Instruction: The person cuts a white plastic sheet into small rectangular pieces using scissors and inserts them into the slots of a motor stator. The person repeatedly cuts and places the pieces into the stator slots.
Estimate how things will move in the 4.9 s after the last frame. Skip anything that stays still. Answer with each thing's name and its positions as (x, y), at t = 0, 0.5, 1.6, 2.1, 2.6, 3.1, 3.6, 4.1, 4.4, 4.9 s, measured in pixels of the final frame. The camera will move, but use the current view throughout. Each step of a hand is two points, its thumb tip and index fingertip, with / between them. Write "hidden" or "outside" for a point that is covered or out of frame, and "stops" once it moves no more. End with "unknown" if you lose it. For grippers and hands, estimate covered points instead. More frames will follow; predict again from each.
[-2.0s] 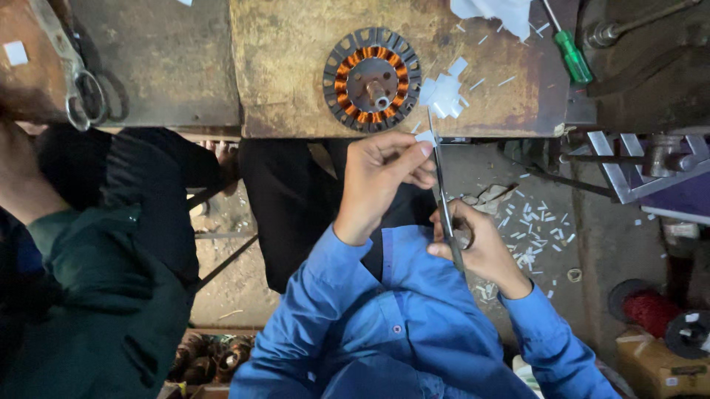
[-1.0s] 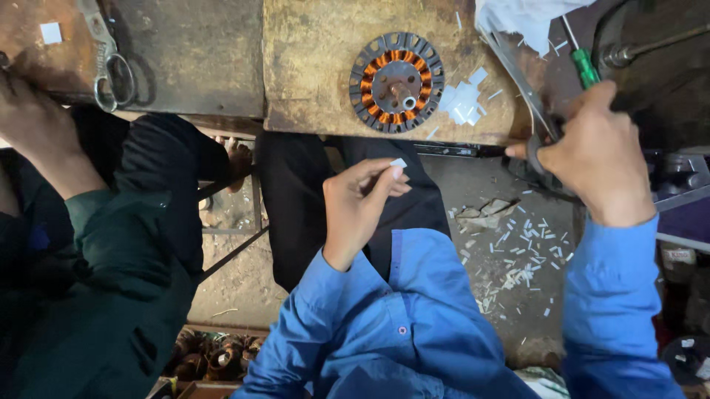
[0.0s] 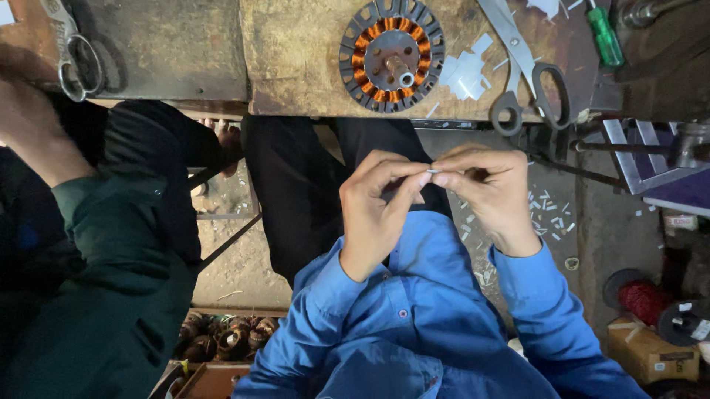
round motor stator with copper windings: (392, 55) (392, 55) (392, 55) (392, 55) (392, 55) (431, 81) (425, 101) (437, 97) (450, 97) (434, 118)
small white plastic piece: (434, 172) (443, 172) (444, 172) (457, 168) (472, 148) (482, 89) (440, 123) (447, 112) hidden hidden
left hand: (425, 178)/(426, 172) (437, 175)/(435, 171) (441, 177)/(435, 166) (453, 176)/(444, 159) (447, 166)/(426, 138) (416, 103)/(410, 69) (411, 132)/(410, 90) (430, 125)/(429, 89) (444, 118)/(441, 84) (443, 146)/(437, 97)
right hand: (436, 183)/(438, 170) (445, 183)/(448, 170) (447, 174)/(446, 158) (463, 170)/(460, 157) (475, 147)/(473, 140) (486, 88)/(500, 76) (449, 132)/(450, 124) (460, 126)/(458, 114) (466, 117)/(468, 100) (449, 129)/(485, 98)

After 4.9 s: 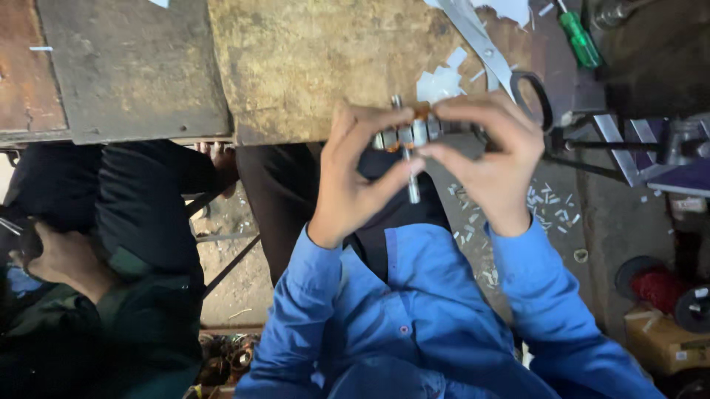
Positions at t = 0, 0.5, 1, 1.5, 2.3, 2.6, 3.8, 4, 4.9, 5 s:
round motor stator with copper windings: (406, 132) (397, 145) (399, 134) (334, 81) (344, 71) stops
large black-handled scissors: (493, 59) (493, 59) (493, 59) (493, 59) (490, 53) (493, 106) (461, 185) (439, 184) (512, 96) (508, 65)
small white plastic piece: hidden hidden hidden hidden (438, 132) (435, 134) (426, 136) (428, 140) (403, 153) (410, 159)
left hand: (419, 158)/(406, 112) (410, 175)/(386, 130) (394, 151)/(377, 123) (298, 79)/(285, 51) (431, 140)/(434, 135) (428, 144)/(432, 136) (421, 140)/(429, 136) (420, 148)/(423, 141) (399, 159)/(400, 151) (403, 164)/(405, 155)
right hand: (423, 140)/(453, 108) (414, 157)/(440, 133) (406, 148)/(435, 121) (445, 136)/(462, 107) (482, 135)/(509, 107) (460, 188)/(489, 157) (429, 239)/(437, 206) (423, 240)/(431, 219) (491, 150)/(540, 123) (504, 130)/(534, 95)

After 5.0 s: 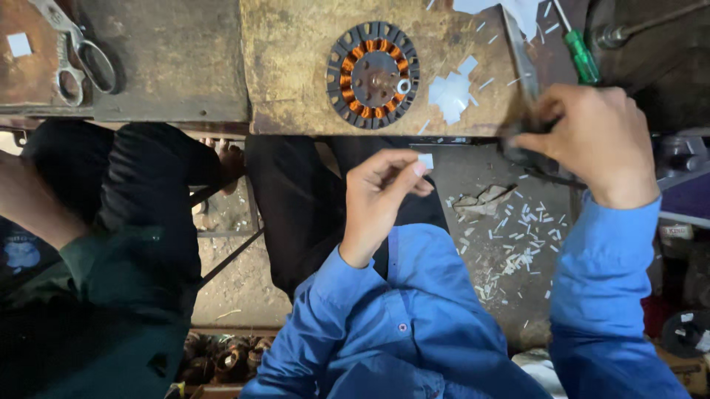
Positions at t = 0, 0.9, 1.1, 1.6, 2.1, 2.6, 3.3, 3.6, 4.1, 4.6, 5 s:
round motor stator with copper windings: (373, 75) (373, 75) (373, 75) (384, 72) (411, 103) (415, 110) (418, 104) (409, 111) (402, 144) (411, 131) (409, 123)
large black-handled scissors: (528, 80) (533, 66) stops
small white plastic piece: (426, 162) (441, 164) (444, 165) (438, 141) (431, 113) (429, 118) (432, 108) (416, 121) hidden hidden hidden
left hand: (419, 165)/(421, 158) (441, 174)/(433, 158) (442, 172)/(431, 159) (380, 58)/(350, 18) (408, 117)/(402, 86) (418, 127)/(407, 98) (423, 115)/(410, 86) (405, 127)/(398, 97) (409, 176)/(391, 128) (412, 152)/(402, 113) (412, 137)/(400, 104)
right hand: (517, 143)/(549, 112) (445, 166)/(448, 158) (446, 166)/(448, 156) (499, 102)/(501, 93) (434, 119)/(436, 115) (440, 126)/(439, 115) (443, 112)/(450, 102) (412, 135)/(445, 92) (415, 158)/(430, 128) (421, 140)/(447, 121) (420, 137)/(443, 115)

